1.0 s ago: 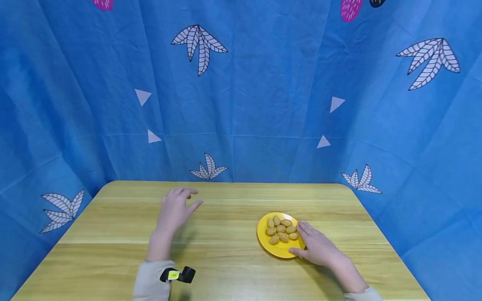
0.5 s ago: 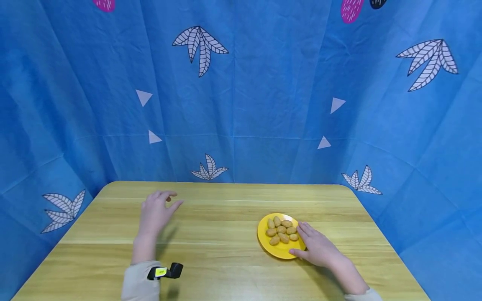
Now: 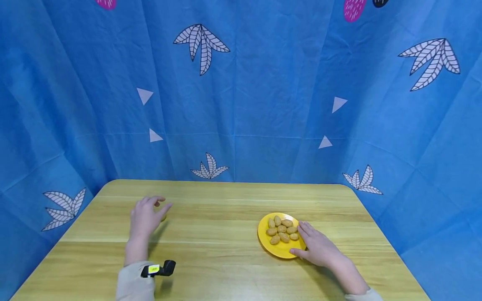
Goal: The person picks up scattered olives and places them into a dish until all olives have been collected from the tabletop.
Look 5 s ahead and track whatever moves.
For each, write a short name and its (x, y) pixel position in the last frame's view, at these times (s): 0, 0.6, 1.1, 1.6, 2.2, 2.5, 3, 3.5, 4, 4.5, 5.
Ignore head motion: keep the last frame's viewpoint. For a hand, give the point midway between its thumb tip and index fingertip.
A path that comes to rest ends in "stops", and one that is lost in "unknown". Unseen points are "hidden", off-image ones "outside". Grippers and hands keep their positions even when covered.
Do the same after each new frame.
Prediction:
yellow-green olive: hidden hidden (155, 215) (157, 216) (169, 214) (179, 212) (192, 211) (205, 210) (222, 213) (237, 218) (253, 227)
left hand: (171, 202) (166, 209) (167, 212) (169, 213) (179, 212) (188, 211) (200, 210) (212, 210) (227, 212) (241, 218) (257, 227)

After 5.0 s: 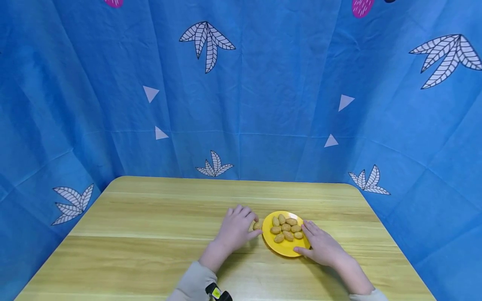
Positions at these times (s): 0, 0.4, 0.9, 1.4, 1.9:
yellow-green olive: (257, 226) (267, 233) hidden hidden hidden
left hand: (260, 225) (270, 233) (278, 238) (286, 242) unknown

